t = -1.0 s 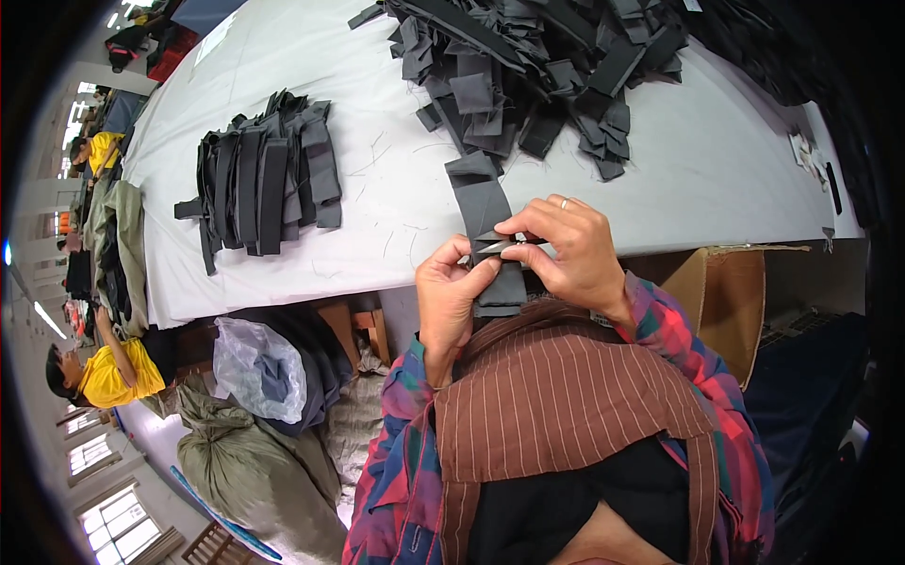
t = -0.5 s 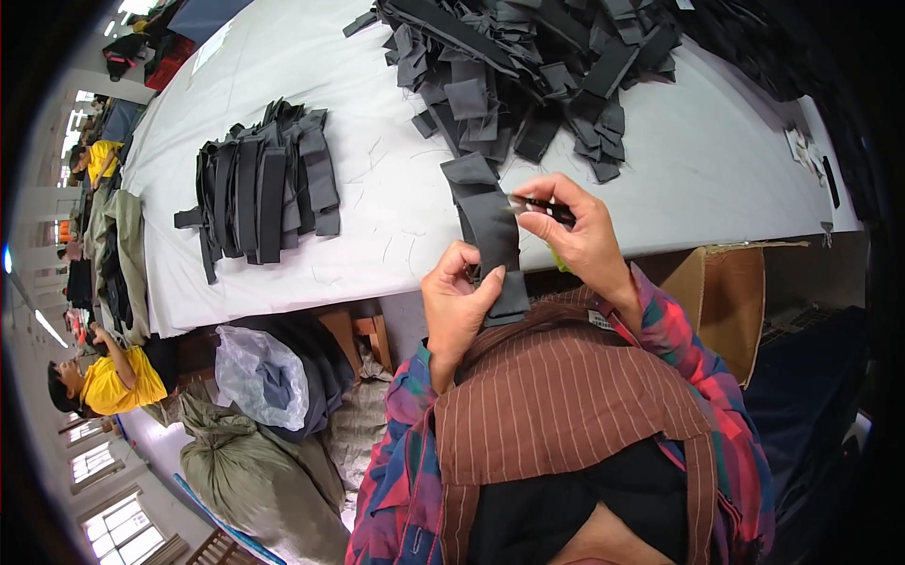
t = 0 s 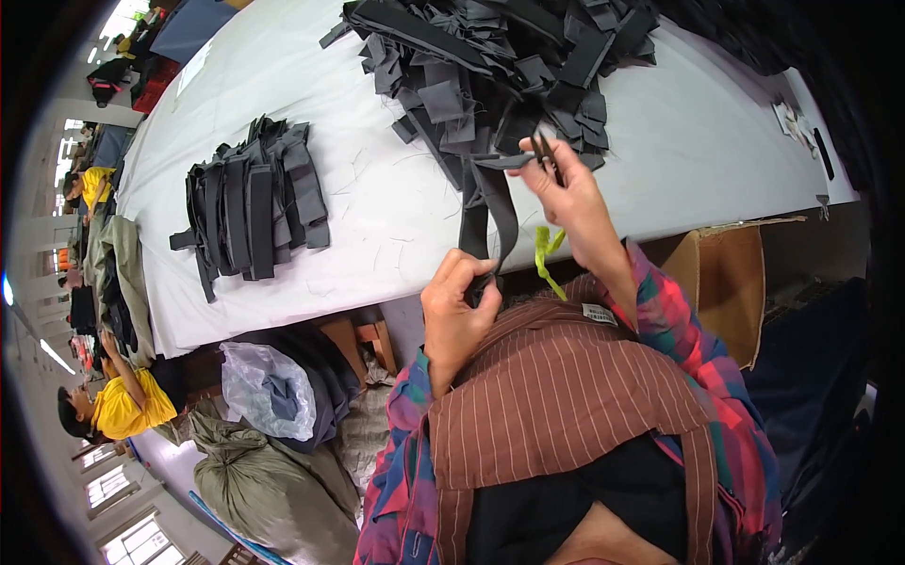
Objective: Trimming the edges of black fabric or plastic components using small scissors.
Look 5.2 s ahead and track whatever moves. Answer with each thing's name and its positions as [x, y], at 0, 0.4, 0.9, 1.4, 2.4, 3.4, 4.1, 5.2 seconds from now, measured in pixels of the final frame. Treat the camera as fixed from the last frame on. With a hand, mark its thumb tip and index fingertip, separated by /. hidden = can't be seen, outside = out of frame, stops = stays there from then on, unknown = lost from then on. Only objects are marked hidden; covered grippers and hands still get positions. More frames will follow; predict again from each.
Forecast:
small black thread snips: [549, 161] [523, 203] [529, 200] [551, 198] [547, 238] [536, 239] [533, 239] hidden
black fabric strip: [489, 212] [481, 217] [484, 228] stops
left hand: [488, 285]/[490, 265] [501, 292]/[508, 275] [501, 248]/[461, 194] [481, 224]/[467, 196] [495, 230]/[480, 200] stops
right hand: [522, 167]/[518, 157] [494, 232]/[488, 180] [501, 229]/[486, 179] [547, 214]/[543, 182] [548, 255]/[522, 240] [544, 240]/[540, 232] [542, 241]/[537, 234] [519, 251]/[523, 243]

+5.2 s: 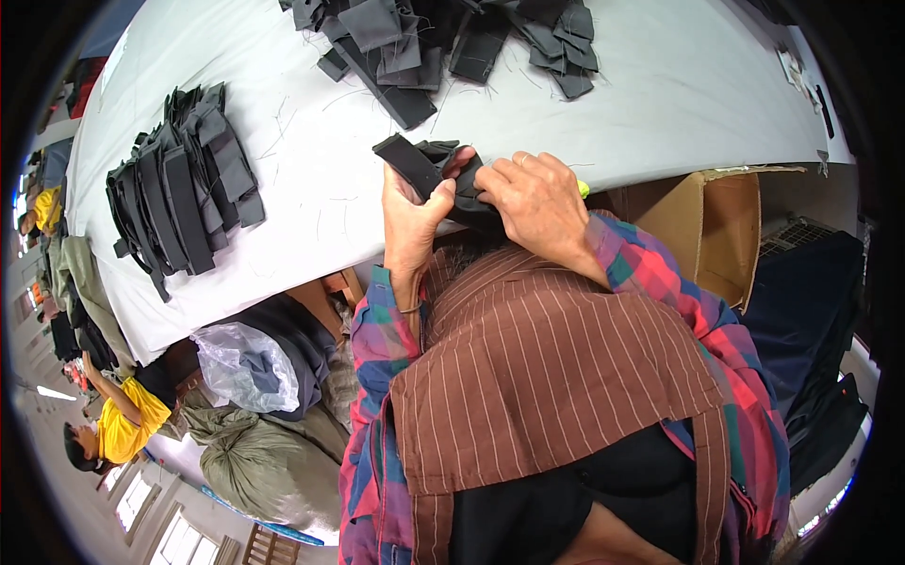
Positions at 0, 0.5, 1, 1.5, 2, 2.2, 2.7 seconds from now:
small black thread snips: hidden [517, 175] [530, 158] [519, 162] [546, 152] [560, 107] outside
black fabric strip: [438, 175] [425, 186] [207, 200] [152, 188] hidden hidden hidden
black fabric strip: hidden hidden outside outside outside outside [235, 33]
left hand: [453, 180]/[429, 143] [434, 186]/[409, 147] [215, 210]/[178, 191] [145, 158]/[120, 160] outside outside [271, 3]/outside
right hand: [487, 196]/[492, 187] [500, 185]/[497, 174] [518, 166]/[516, 151] [504, 172]/[502, 156] [533, 162]/[527, 143] [542, 119]/[534, 96] outside

